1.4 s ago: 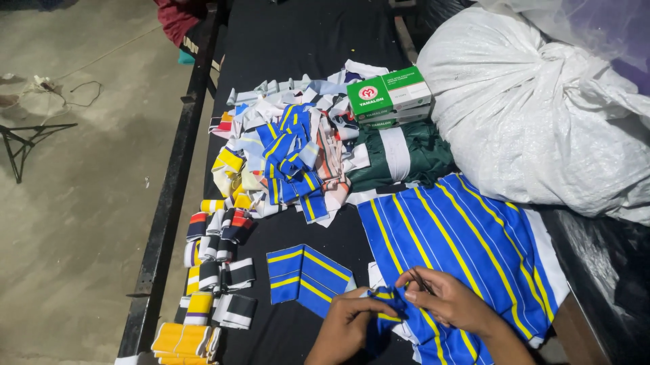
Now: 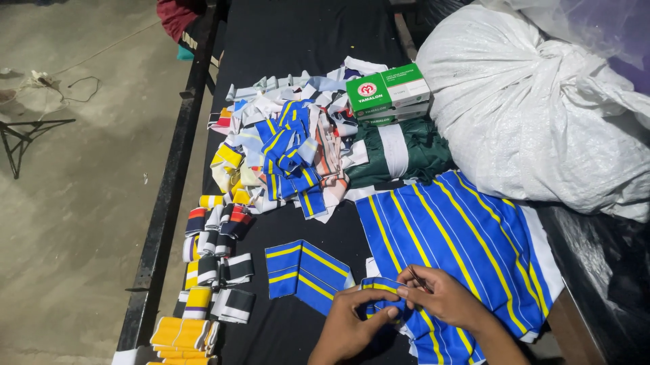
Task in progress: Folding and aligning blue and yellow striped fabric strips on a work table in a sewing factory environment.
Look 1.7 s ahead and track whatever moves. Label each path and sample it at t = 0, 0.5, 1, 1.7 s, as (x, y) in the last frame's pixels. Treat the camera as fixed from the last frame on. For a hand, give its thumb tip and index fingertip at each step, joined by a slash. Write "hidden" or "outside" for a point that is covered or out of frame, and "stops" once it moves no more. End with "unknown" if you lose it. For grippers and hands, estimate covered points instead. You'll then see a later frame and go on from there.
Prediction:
left hand: (398, 308)/(399, 298) (394, 305)/(393, 294) (382, 295)/(388, 289) (381, 291)/(385, 280)
right hand: (398, 290)/(401, 292) (397, 290)/(391, 281) (398, 297)/(393, 288) (396, 289)/(391, 293)

